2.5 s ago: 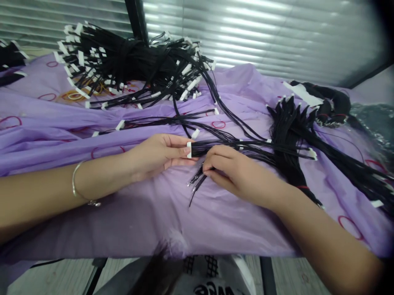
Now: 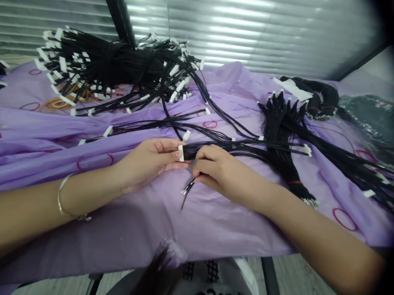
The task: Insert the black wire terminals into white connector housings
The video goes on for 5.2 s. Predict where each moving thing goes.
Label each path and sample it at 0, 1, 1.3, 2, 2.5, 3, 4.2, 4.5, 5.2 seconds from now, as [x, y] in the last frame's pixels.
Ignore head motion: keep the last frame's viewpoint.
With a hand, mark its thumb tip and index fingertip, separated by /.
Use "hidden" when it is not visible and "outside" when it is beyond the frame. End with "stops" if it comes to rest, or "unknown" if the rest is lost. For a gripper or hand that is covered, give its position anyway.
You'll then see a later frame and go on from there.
black wire harness with white connectors: [244, 145] [246, 144] [246, 141] [251, 141] [247, 141] stops
small bunch of loose black wires with metal terminals: [197, 177] [198, 171] [200, 168] [201, 166] [201, 170] [204, 165] [201, 168] stops
left hand: [187, 154]/[191, 148] [187, 157]/[191, 150] [189, 159]/[195, 154] [187, 153]/[192, 147] [187, 152]/[192, 146] [189, 156]/[193, 149] [190, 159]/[195, 153] stops
right hand: [197, 177]/[195, 179] [205, 168]/[196, 170] [206, 156]/[204, 162] [204, 155]/[200, 156] [208, 162]/[202, 164] [212, 158]/[213, 163] [205, 157]/[204, 164] [206, 161]/[207, 167] [206, 160]/[206, 166]

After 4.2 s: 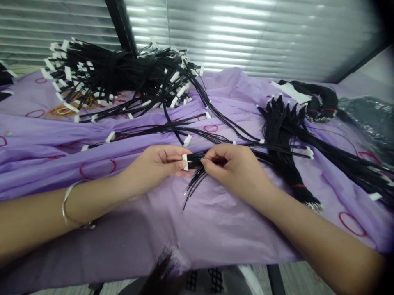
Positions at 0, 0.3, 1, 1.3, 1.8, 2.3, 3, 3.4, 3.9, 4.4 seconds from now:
right hand: [206, 162]/[205, 169] [207, 166]/[208, 172] [207, 165]/[207, 171] [206, 165]/[207, 171] [205, 166]/[207, 173] [203, 166]/[205, 172] [203, 164]/[202, 165] [204, 163]/[202, 165] [202, 162]/[201, 166] [206, 158]/[202, 157]

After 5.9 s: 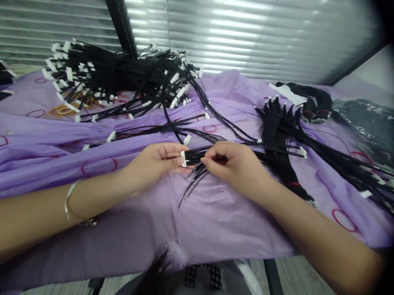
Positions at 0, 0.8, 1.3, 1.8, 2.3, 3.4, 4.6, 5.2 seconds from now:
small bunch of loose black wires with metal terminals: [199, 172] [199, 174] [199, 175] [196, 177] [200, 171] [197, 174] [222, 155] [222, 155]
left hand: [190, 160]/[193, 153] [191, 162]/[195, 155] [191, 162]/[196, 156] [193, 163]/[195, 158] [185, 152]/[190, 146] [190, 161]/[193, 154] [193, 204]/[208, 177] [192, 210]/[208, 181]
right hand: [205, 162]/[207, 168] [208, 166]/[209, 173] [206, 165]/[208, 172] [199, 164]/[200, 172] [205, 162]/[201, 166] [195, 163]/[194, 167] [344, 110]/[344, 119] [254, 130]/[249, 120]

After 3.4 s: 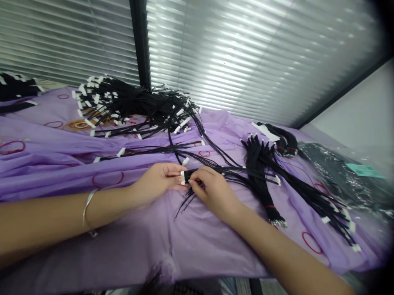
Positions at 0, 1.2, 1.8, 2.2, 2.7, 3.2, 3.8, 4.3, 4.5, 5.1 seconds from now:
black wire harness with white connectors: [213, 146] [213, 146] [213, 146] [213, 146] [223, 104] [213, 145] [211, 147] [212, 154] [212, 154] [216, 156]
small bunch of loose black wires with metal terminals: [192, 193] [215, 177] [215, 177] [215, 177] [215, 177] [215, 177] [215, 177] [208, 194] [206, 196] [202, 194]
left hand: [189, 179]/[192, 173] [189, 218]/[203, 194] [188, 222]/[203, 198] [190, 221]/[205, 199] [183, 160]/[192, 156] [181, 161]/[183, 164] [180, 161]/[182, 164] [181, 162]/[185, 165] [183, 163]/[187, 165] [188, 170]/[188, 174]
right hand: [193, 181]/[192, 185] [301, 151]/[303, 157] [241, 158]/[237, 149] [215, 135]/[216, 129] [239, 112]/[229, 104] [222, 143]/[211, 144] [207, 165]/[204, 167] [204, 190]/[202, 194] [207, 193]/[204, 198] [201, 191]/[196, 194]

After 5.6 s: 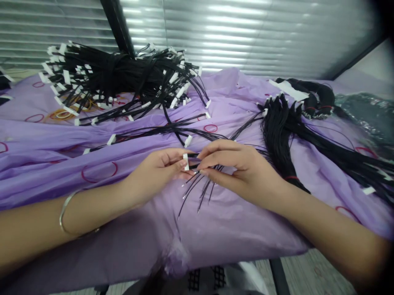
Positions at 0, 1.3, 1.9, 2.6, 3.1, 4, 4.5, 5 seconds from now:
left hand: [193, 162]/[197, 162] [187, 157]/[188, 151] [191, 158]/[189, 154] [194, 163]/[193, 161] [194, 166]/[194, 163] [194, 162]/[194, 160] stops
right hand: [206, 170]/[198, 173] [210, 175]/[209, 179] [206, 167]/[207, 173] [204, 162]/[207, 171] [201, 164]/[204, 173] [207, 159]/[203, 164] [200, 157]/[203, 160] [200, 159]/[202, 162]

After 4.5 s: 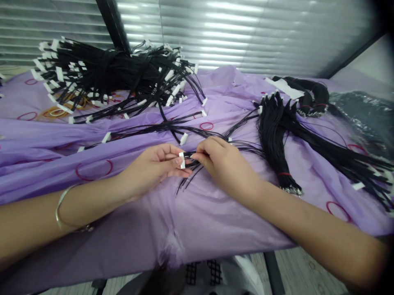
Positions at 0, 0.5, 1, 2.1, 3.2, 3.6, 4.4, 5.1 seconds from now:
right hand: [195, 155]/[197, 158] [195, 157]/[196, 160] [194, 157]/[195, 160] [196, 177]/[196, 179] [202, 161]/[201, 166] [201, 162]/[200, 167] [199, 163]/[199, 171] [194, 163]/[194, 173]

